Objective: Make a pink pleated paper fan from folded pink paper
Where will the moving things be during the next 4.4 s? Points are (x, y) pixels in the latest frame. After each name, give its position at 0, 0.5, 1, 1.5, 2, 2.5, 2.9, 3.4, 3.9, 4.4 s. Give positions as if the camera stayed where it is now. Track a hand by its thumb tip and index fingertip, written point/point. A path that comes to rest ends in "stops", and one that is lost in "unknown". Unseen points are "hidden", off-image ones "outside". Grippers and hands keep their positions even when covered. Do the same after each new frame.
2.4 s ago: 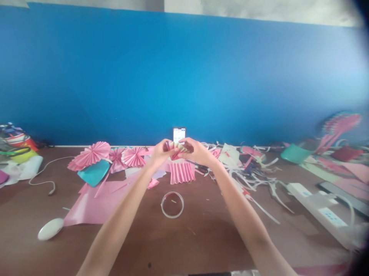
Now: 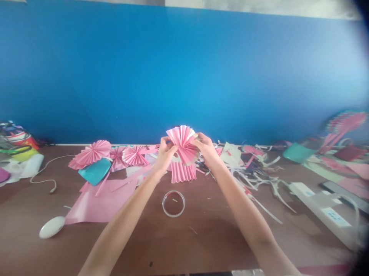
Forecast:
left hand: (178, 145)/(172, 141) (185, 148)/(184, 140) (185, 147)/(178, 139) (183, 146)/(175, 136) (181, 149)/(175, 145) (181, 151)/(175, 148) (183, 151)/(180, 140) (184, 151)/(178, 148) (184, 151)/(176, 154) (184, 152)/(178, 157)

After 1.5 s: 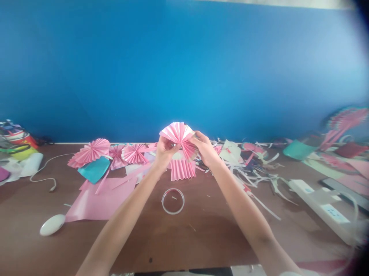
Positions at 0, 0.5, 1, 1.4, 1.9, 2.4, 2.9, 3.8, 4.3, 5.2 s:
left hand: (182, 144)/(174, 134) (180, 147)/(174, 143) (180, 149)/(174, 146) (182, 149)/(179, 138) (183, 149)/(177, 146) (183, 149)/(175, 152) (183, 150)/(177, 155) (176, 144)/(171, 147) (174, 142)/(174, 138) (174, 145)/(170, 133)
right hand: (188, 137)/(188, 135) (187, 138)/(188, 137) (188, 140)/(191, 140) (189, 139)/(190, 137) (190, 139)/(190, 136) (190, 139)/(189, 136) (190, 140)/(189, 137) (183, 141)/(185, 136) (180, 145)/(180, 142) (191, 149)/(186, 145)

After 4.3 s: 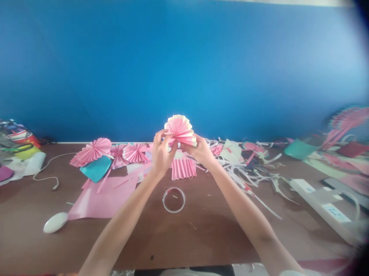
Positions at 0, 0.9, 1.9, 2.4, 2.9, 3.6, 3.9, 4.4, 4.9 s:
pink pleated paper fan with pale edge: (179, 133) (184, 144) (183, 140) (182, 141) (181, 142) stops
right hand: (181, 144)/(181, 141) (192, 148)/(187, 144) (185, 145)/(188, 144) (185, 143)/(188, 144) (185, 144)/(186, 144) (214, 170)/(208, 170) (211, 173)/(207, 173) (204, 165)/(199, 163) (199, 155)/(196, 150)

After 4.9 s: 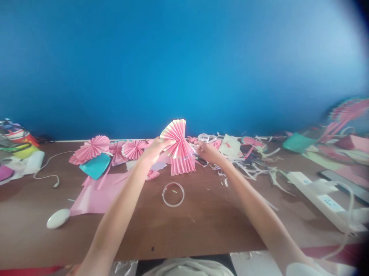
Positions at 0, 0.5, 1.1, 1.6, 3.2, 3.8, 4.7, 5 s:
pink pleated paper fan with pale edge: (178, 140) (181, 142) (184, 142) (180, 142) (185, 146) (185, 144) stops
left hand: (175, 143)/(174, 141) (183, 146)/(181, 142) (183, 145)/(182, 144) (180, 143)/(178, 144) (183, 146)/(176, 135) unknown
right hand: (198, 150)/(195, 146) (190, 147)/(185, 145) (191, 146)/(186, 146) (212, 168)/(206, 170) (210, 151)/(210, 153) (219, 137)/(221, 137) (197, 145)/(198, 131) (194, 146)/(194, 143)

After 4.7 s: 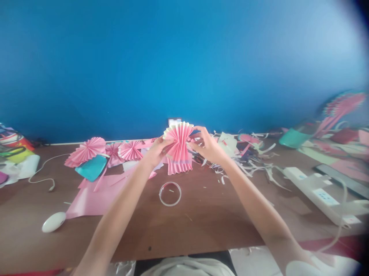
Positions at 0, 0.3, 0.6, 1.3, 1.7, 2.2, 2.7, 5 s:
pink pleated paper fan with pale edge: (179, 141) (180, 142) (180, 143) (180, 145) (180, 148) (183, 145) (161, 143) (180, 166)
left hand: (174, 140)/(172, 138) (178, 142)/(176, 139) (181, 144)/(178, 140) (181, 148)/(179, 143) (179, 146)/(178, 143) (180, 145)/(181, 140) (151, 128)/(159, 132) unknown
right hand: (191, 144)/(192, 130) (188, 145)/(188, 142) (185, 148)/(184, 146) (190, 148)/(183, 139) (190, 148)/(182, 140) (193, 142)/(190, 135) (193, 144)/(190, 143) (205, 131)/(206, 135)

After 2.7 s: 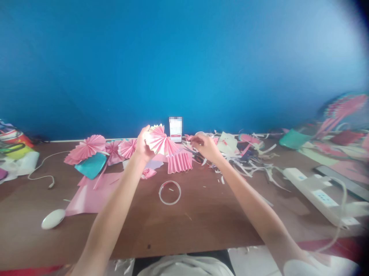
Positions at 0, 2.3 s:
pink pleated paper fan with pale edge: (161, 142) (180, 165)
right hand: (193, 143)/(190, 142) (205, 131)/(206, 135)

